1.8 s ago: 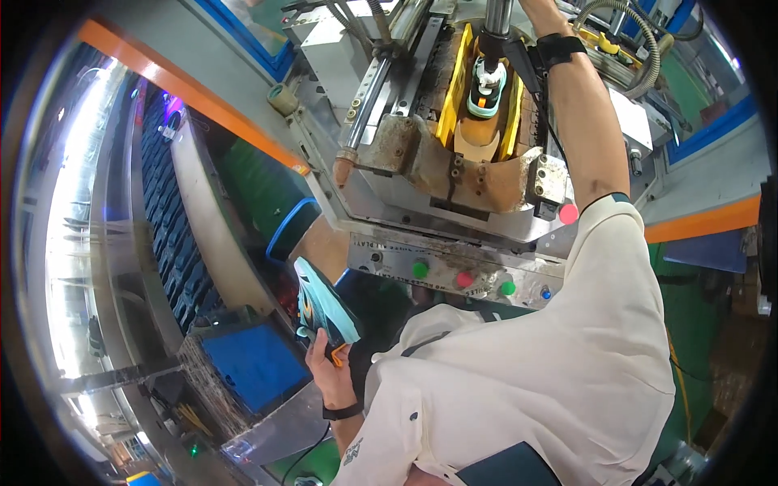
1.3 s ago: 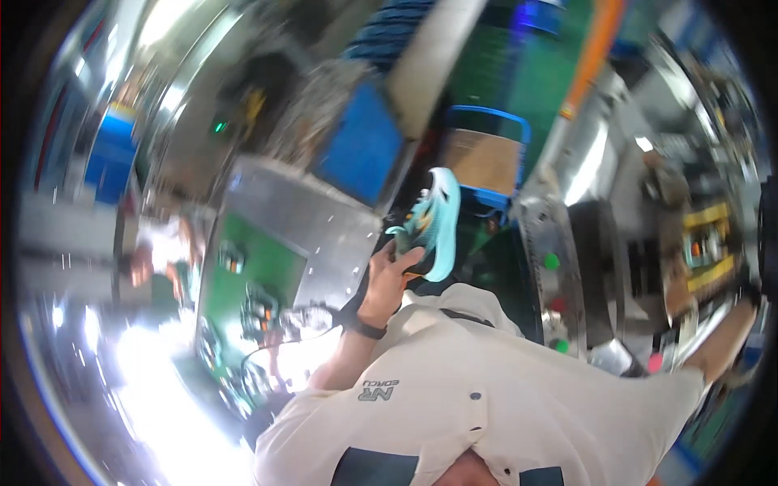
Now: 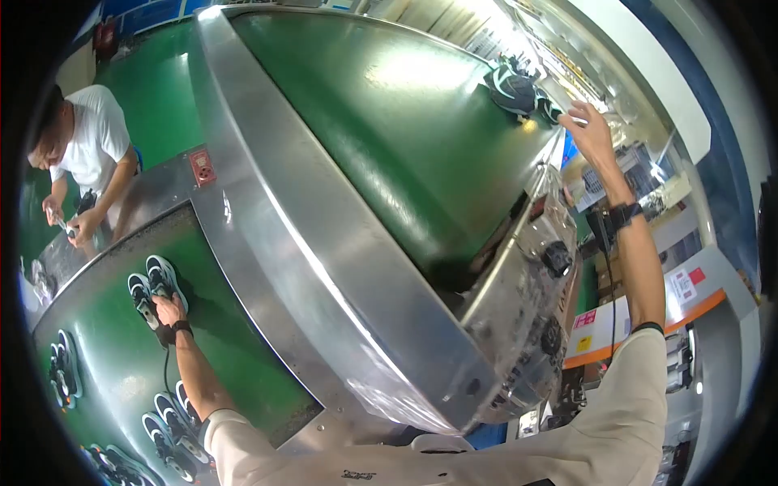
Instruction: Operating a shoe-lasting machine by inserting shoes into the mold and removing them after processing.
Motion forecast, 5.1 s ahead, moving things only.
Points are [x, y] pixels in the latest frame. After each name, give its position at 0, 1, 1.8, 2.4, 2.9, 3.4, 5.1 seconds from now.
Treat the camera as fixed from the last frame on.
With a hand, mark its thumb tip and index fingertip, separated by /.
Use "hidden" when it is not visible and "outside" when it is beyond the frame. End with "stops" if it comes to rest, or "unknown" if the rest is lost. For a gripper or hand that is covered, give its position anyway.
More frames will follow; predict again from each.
teal and black sneaker: [167, 283] [170, 303] stops
teal and black sneaker: [592, 450] [592, 450] [592, 450] [586, 450] [595, 413] [568, 421] [420, 438]
teal and black sneaker: [513, 90] [636, 347] [593, 479] outside [578, 447] [596, 451] [596, 451]
left hand: [173, 295]/[158, 299] [592, 365]/[587, 349] [596, 453]/[589, 448] [580, 451]/[578, 450] [585, 414]/[578, 409] [559, 417]/[553, 417] [409, 436]/[404, 438]
right hand: [565, 121]/[576, 105] [673, 304]/[664, 297] [587, 484]/[590, 484] outside [578, 441]/[582, 450] [528, 439]/[532, 436] [636, 415]/[640, 407]

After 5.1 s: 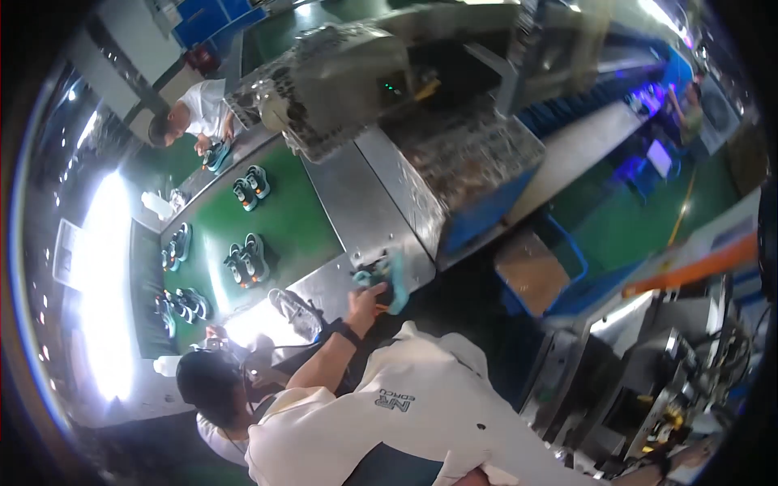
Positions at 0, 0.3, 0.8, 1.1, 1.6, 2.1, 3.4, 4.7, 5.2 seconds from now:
teal and black sneaker: [384, 279] [297, 248] [281, 246] [278, 251] hidden hidden hidden [273, 253] [273, 253]
teal and black sneaker: [646, 432] [646, 432] [646, 432] [646, 432] [646, 432] [646, 432] [637, 386] [442, 301] [305, 246]
teal and black sneaker: hidden outside outside [364, 0] [477, 78] [649, 366] [638, 429] [650, 426] [650, 426]
left hand: [387, 285]/[385, 289] [300, 250]/[295, 247] [299, 258]/[283, 263] [291, 264]/[273, 268] [438, 140]/[488, 164] [630, 350]/[641, 340] [632, 378]/[628, 371] [433, 310]/[433, 312] [306, 244]/[301, 249]
right hand: [699, 366]/[709, 355] [676, 169]/[679, 155] outside outside [535, 102]/[523, 52] [621, 403]/[646, 383] [648, 431]/[644, 442] [556, 363]/[560, 361] [573, 176]/[577, 175]

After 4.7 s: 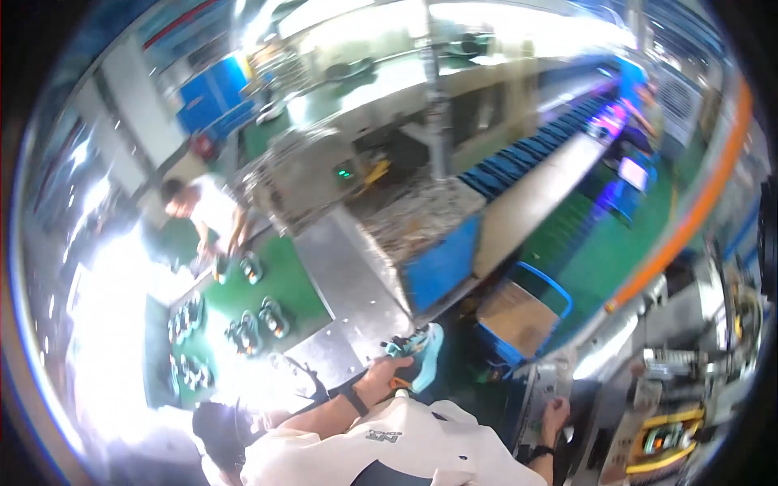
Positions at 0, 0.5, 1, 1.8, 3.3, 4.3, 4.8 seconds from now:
teal and black sneaker: [417, 355] [296, 313] [287, 317] stops
teal and black sneaker: hidden hidden hidden [266, 105] [443, 226] outside [652, 476]
left hand: [406, 362]/[407, 365] [299, 314]/[295, 319] [247, 297]/[242, 287] [261, 123]/[248, 107] [404, 220]/[406, 195] [651, 447]/[656, 429] [641, 430]/[640, 429]
right hand: [552, 401]/[556, 399] [518, 217]/[523, 214] [481, 195]/[492, 192] [454, 199]/[463, 190] [447, 243]/[472, 223] unknown

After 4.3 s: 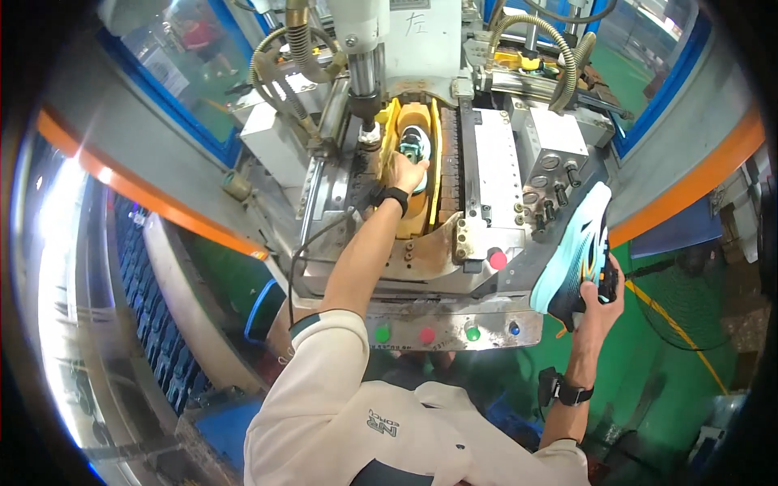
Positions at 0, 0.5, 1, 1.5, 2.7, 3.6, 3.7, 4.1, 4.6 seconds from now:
teal and black sneaker: [415, 152] [368, 216] [250, 384] [304, 437] outside outside stops
teal and black sneaker: [576, 258] [463, 148] [411, 155] [412, 157] hidden hidden hidden hidden hidden
left hand: [424, 162]/[403, 159] [370, 234]/[375, 226] [265, 411]/[261, 404] [321, 451]/[318, 444] outside outside outside outside outside
right hand: [588, 280]/[606, 255] [462, 134]/[480, 128] [401, 155]/[411, 133] [366, 323]/[363, 319] [147, 408]/[141, 405] unknown

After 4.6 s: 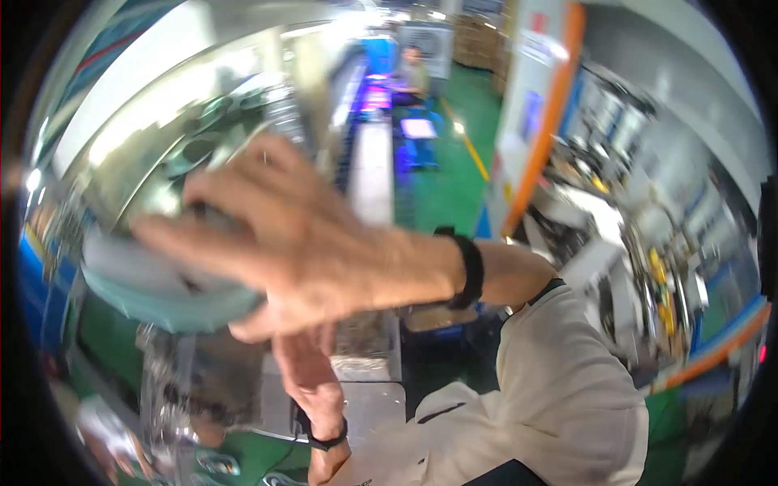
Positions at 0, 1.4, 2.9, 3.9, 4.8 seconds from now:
teal and black sneaker: hidden [625, 284] [544, 312] [465, 416] [223, 460]
teal and black sneaker: [176, 277] [675, 312] [635, 273] stops
teal and black sneaker: hidden hidden hidden [233, 145] [121, 252]
left hand: [331, 380]/[287, 318] [627, 283]/[625, 284] [533, 321]/[529, 322] [464, 421]/[460, 420] [237, 457]/[234, 466]
right hand: [222, 317]/[157, 228] [676, 317]/[682, 319] [656, 252]/[665, 251] [617, 199]/[613, 184] [114, 259]/[103, 292]

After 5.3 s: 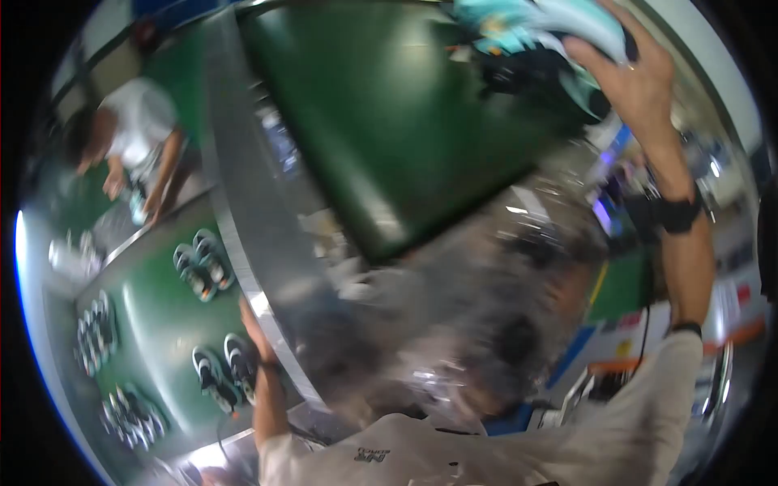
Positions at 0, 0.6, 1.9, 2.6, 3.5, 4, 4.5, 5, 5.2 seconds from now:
teal and black sneaker: [609, 466] [609, 466] [602, 472] [585, 433] [331, 386] [258, 347] [311, 382] hidden hidden
teal and black sneaker: [541, 43] [622, 408] outside [609, 461] hidden hidden hidden hidden hidden
teal and black sneaker: hidden hidden hidden hidden [539, 95] [496, 82] [669, 229] [611, 432] [611, 458]
left hand: [264, 309]/[248, 299] [612, 406]/[613, 405] [594, 471]/[592, 470] [556, 445]/[555, 437] [327, 381]/[319, 382] [268, 350]/[252, 357] [408, 370]/[406, 360] [607, 428]/[603, 424] [606, 457]/[611, 442]
right hand: [581, 37]/[588, 6] [666, 385]/[662, 371] outside [593, 455]/[593, 455] [634, 338]/[641, 330] [512, 102]/[508, 69] [641, 249]/[706, 219] [607, 436]/[640, 429] [596, 480]/[614, 464]

